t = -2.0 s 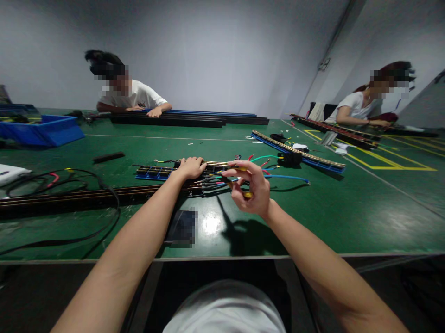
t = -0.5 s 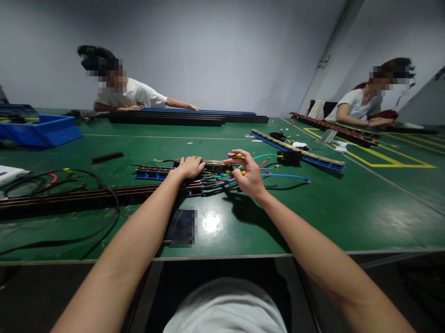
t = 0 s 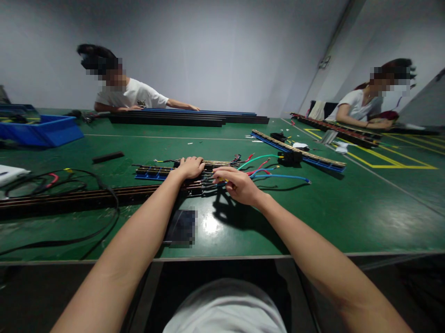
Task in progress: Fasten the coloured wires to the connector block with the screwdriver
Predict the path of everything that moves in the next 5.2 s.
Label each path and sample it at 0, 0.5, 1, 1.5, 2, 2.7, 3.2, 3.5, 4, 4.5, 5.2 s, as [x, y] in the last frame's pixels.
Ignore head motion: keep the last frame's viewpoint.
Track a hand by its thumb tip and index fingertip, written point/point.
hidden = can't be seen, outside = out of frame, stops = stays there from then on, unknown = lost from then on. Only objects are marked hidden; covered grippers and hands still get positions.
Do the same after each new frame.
yellow-handled hand tool: [224, 181] [260, 156] [243, 167] [268, 152] [254, 161] [245, 165] [262, 160] [262, 156] [256, 160] [242, 180] [237, 182]
right hand: [230, 185]/[213, 177] [256, 160]/[256, 143] [247, 173]/[233, 163] [264, 159]/[263, 142] [256, 167]/[247, 153] [251, 170]/[238, 158] [256, 163]/[258, 145] [260, 155]/[259, 144] [252, 163]/[249, 152] [236, 184]/[227, 167] [232, 188]/[222, 177]

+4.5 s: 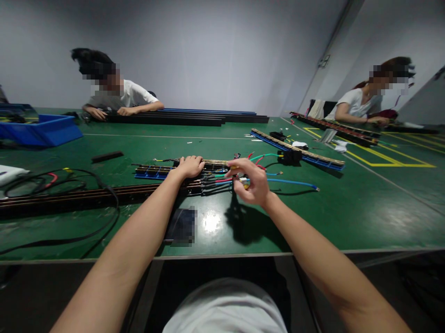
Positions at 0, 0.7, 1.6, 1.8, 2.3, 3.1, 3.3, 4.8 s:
yellow-handled hand tool: [241, 179] [236, 181] [255, 159] [254, 158] [241, 168] [233, 173] [234, 173] [219, 183]
right hand: [235, 182]/[226, 166] [231, 187]/[221, 176] [249, 164]/[252, 144] [250, 164]/[250, 145] [246, 174]/[232, 164] [226, 175]/[228, 160] [228, 177]/[228, 161] [225, 187]/[207, 188]

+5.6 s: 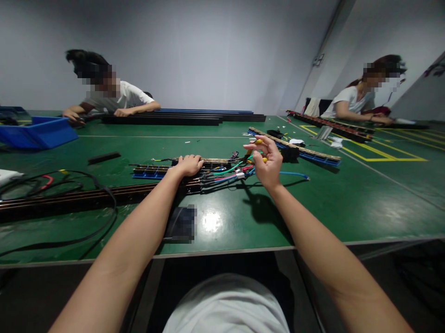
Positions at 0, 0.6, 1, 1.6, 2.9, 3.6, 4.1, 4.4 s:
yellow-handled hand tool: [259, 153] [231, 172] [222, 181] [259, 153] [255, 160] [226, 192] [255, 158] [259, 152]
right hand: [253, 152]/[255, 139] [239, 175]/[221, 171] [232, 183]/[218, 185] [251, 152]/[254, 136] [247, 162]/[248, 142] [228, 193]/[206, 188] [248, 163]/[250, 143] [254, 157]/[254, 140]

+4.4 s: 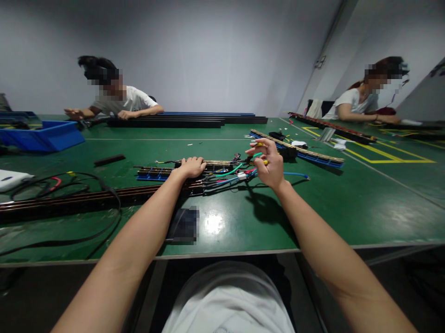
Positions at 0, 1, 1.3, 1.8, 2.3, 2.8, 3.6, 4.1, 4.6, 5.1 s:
yellow-handled hand tool: [260, 154] [245, 160] [242, 165] [237, 171] [246, 162] [259, 155] [241, 165] [248, 161] [226, 177] [230, 173]
right hand: [255, 159]/[255, 142] [244, 168]/[240, 147] [246, 172]/[235, 158] [240, 172]/[225, 166] [245, 169]/[238, 150] [253, 162]/[254, 141] [245, 172]/[233, 159] [240, 162]/[246, 146] [224, 179]/[219, 168] [225, 178]/[221, 165]

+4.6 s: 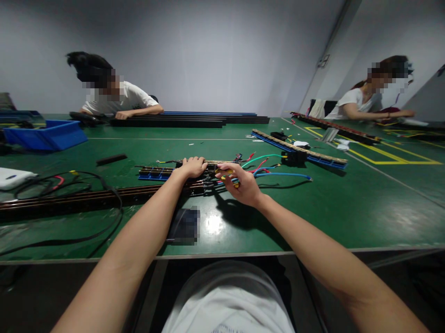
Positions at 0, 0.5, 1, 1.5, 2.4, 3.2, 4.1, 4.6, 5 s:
yellow-handled hand tool: [227, 178] [232, 174] [223, 187] [245, 166] [231, 177] [261, 157] [234, 177] [230, 183] [259, 156]
right hand: [226, 179]/[221, 169] [227, 179]/[223, 166] [226, 188]/[208, 188] [237, 165]/[240, 153] [231, 179]/[221, 170] [253, 157]/[257, 142] [231, 183]/[223, 170] [226, 187]/[216, 173] [251, 157]/[253, 143]

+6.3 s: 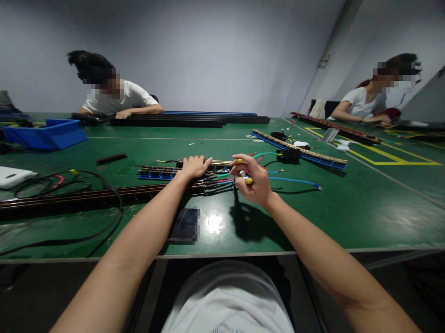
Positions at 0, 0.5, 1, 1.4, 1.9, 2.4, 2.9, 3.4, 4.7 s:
yellow-handled hand tool: [243, 172] [246, 174] [227, 198] [254, 165] [240, 169] [222, 185] [231, 178] [238, 175] [246, 163]
right hand: [236, 177]/[232, 158] [239, 178]/[237, 158] [226, 201]/[208, 194] [245, 169]/[248, 150] [239, 175]/[231, 158] [229, 184]/[211, 182] [231, 180]/[221, 160] [232, 174]/[234, 158] [237, 161]/[242, 150]

